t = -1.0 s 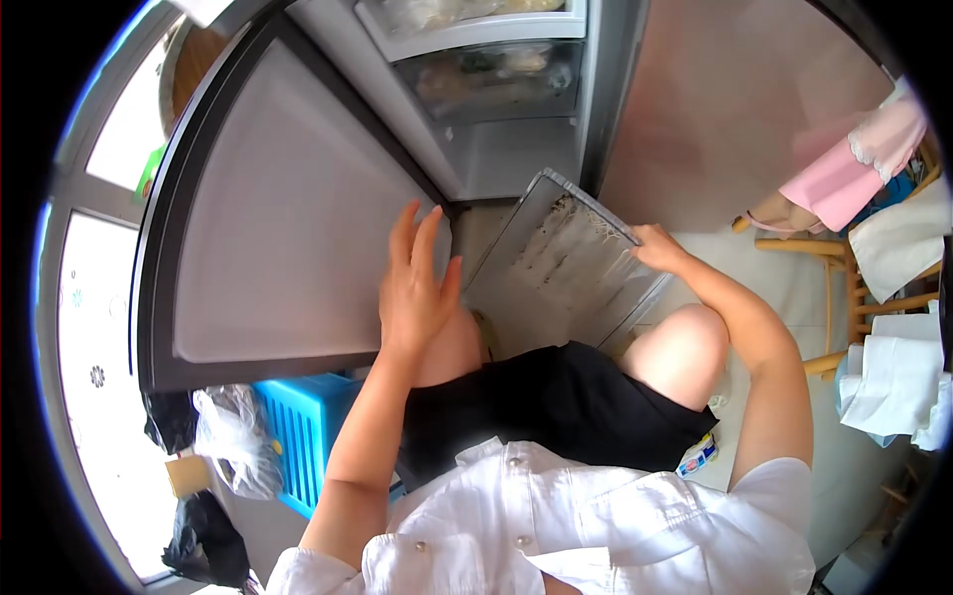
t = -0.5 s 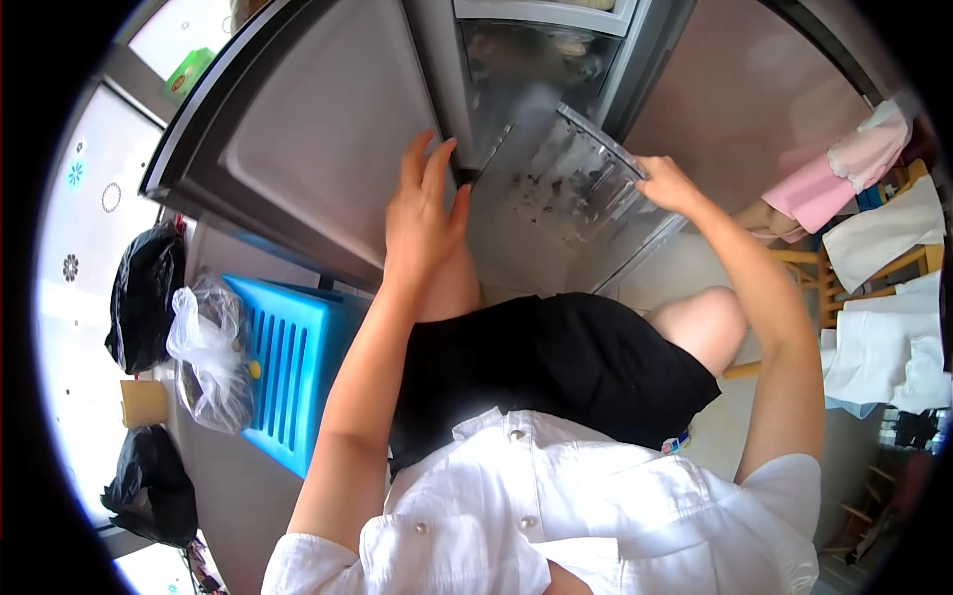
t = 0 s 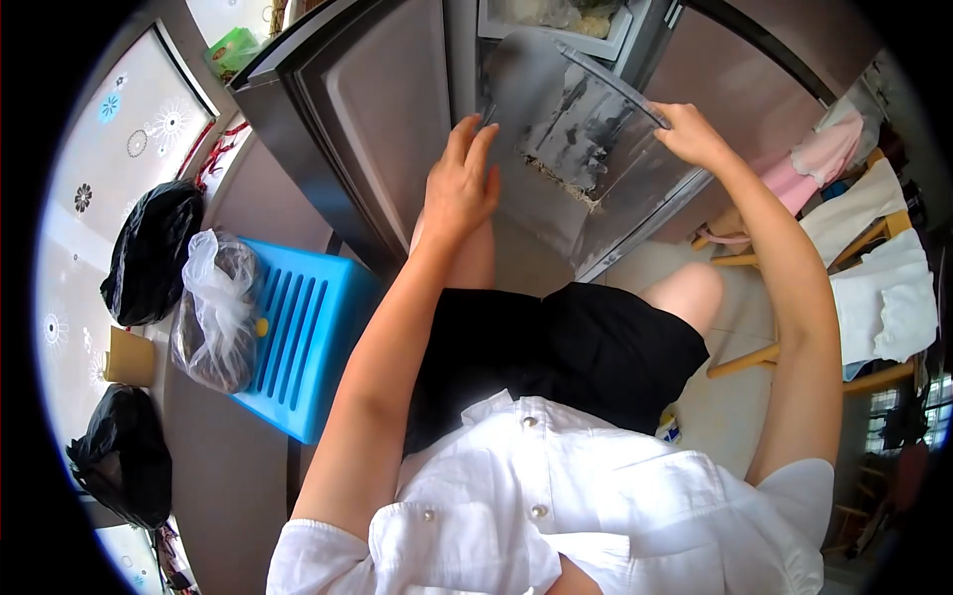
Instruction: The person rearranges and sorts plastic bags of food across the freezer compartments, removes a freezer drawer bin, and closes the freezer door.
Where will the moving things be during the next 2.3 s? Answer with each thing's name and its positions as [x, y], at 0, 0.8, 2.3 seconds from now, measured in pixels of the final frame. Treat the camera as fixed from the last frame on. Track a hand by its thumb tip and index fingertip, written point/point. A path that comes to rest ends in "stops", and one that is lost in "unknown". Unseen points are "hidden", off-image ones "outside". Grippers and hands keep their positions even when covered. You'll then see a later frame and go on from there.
clear plastic freezer drawer bin: [588, 156] [798, 250] [657, 539]
freezer door: [372, 126] [321, 162] [565, 107]
left hand: [490, 167]/[495, 126] [397, 178]/[310, 165] [601, 95]/[595, 99]
right hand: [660, 131]/[645, 107] [892, 312]/[893, 280] [649, 580]/[644, 581]

